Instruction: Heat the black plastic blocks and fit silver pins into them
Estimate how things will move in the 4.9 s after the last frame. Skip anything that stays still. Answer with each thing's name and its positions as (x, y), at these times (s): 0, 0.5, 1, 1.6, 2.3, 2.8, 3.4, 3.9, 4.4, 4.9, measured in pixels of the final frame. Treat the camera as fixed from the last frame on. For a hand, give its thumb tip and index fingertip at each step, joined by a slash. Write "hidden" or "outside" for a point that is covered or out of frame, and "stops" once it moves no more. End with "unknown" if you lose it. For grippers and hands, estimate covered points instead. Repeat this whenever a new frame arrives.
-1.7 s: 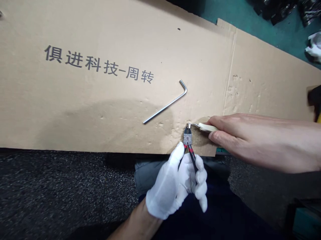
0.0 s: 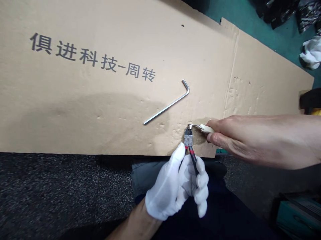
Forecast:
left hand: (183, 144)/(203, 169) (182, 144)/(202, 170) (182, 143)/(204, 170) (182, 143)/(201, 168) (183, 144)/(202, 168) (178, 149)/(193, 165) (180, 151)/(195, 165) (181, 150)/(196, 164) (182, 152)/(192, 167) (180, 152)/(189, 165)
right hand: (209, 140)/(210, 145) (208, 139)/(223, 150) (210, 143)/(230, 150) (205, 136)/(220, 148) (209, 140)/(222, 146) (203, 133)/(223, 145) (201, 133)/(214, 146) (201, 135)/(215, 146) (202, 137)/(212, 147) (203, 135)/(213, 145)

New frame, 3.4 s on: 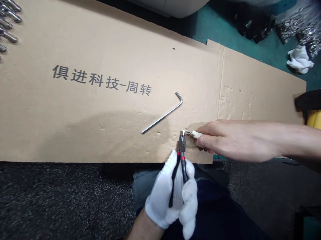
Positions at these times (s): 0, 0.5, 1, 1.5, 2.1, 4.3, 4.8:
red and black handled cutting pliers: (181, 157) (181, 157) (181, 157) (180, 157) (179, 156) hidden (152, 162)
cream handled pliers: (197, 135) (196, 134) (196, 134) (199, 138) (192, 134) (220, 76) (197, 142)
small silver pin: (183, 133) (183, 133) (183, 133) (182, 133) (181, 132) hidden (147, 135)
left hand: (178, 158)/(191, 172) (179, 157)/(192, 171) (180, 159)/(188, 174) (179, 159)/(185, 172) (175, 157)/(182, 172) unknown
right hand: (194, 140)/(208, 152) (195, 142)/(209, 152) (197, 143)/(207, 153) (197, 142)/(208, 151) (199, 139)/(205, 140) (224, 83)/(214, 81) (204, 145)/(190, 139)

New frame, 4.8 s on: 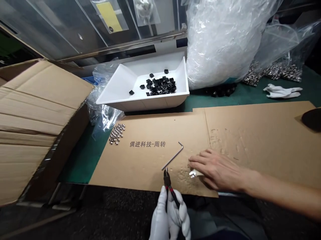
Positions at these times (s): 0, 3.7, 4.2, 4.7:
red and black handled cutting pliers: (170, 189) (113, 144) (110, 158) (104, 158)
cream handled pliers: (197, 173) hidden hidden (129, 141)
left hand: (168, 187)/(181, 199) (115, 148)/(107, 152) (113, 160)/(107, 165) (108, 160)/(105, 166)

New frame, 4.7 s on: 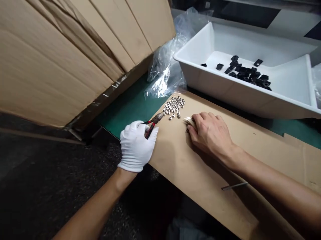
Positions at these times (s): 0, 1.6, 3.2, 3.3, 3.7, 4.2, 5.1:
cream handled pliers: (191, 122) (181, 114) (177, 115) (177, 115) (177, 112) (179, 125) (178, 120)
right hand: (191, 126)/(195, 125) (187, 117)/(190, 120) (181, 117)/(189, 121) (181, 117)/(189, 121) (181, 115)/(188, 117) (185, 128)/(190, 129) (180, 122)/(184, 122)

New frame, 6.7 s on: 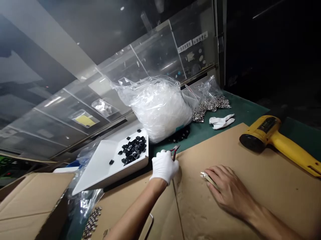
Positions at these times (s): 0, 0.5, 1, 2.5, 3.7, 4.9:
red and black handled cutting pliers: (174, 153) (173, 145) (175, 145) outside hidden (166, 238)
cream handled pliers: (209, 179) (207, 180) (207, 180) (218, 172) stops
silver hex key: (150, 227) (150, 227) (150, 227) (151, 234) (173, 178) (173, 178)
black plastic block with pin: hidden hidden hidden (121, 220) (162, 236) (168, 212)
left hand: (174, 161)/(171, 159) (174, 152)/(170, 150) (176, 152)/(171, 150) outside unknown
right hand: (210, 182)/(203, 174) (211, 183)/(203, 175) (211, 183)/(203, 176) (152, 231)/(154, 231) outside/(158, 214) (165, 225)/(168, 204)

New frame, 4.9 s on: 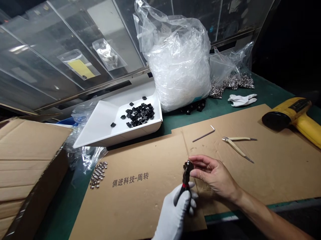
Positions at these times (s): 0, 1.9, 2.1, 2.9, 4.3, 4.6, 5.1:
red and black handled cutting pliers: (185, 186) (164, 173) (164, 178) (156, 189) stops
yellow heat gun: (293, 112) hidden (254, 140) (236, 153) stops
black plastic block with pin: (189, 167) (172, 158) (170, 165) (164, 177) stops
left hand: (189, 189)/(194, 187) (171, 174)/(171, 181) (160, 180)/(172, 193) (156, 170)/(157, 211) stops

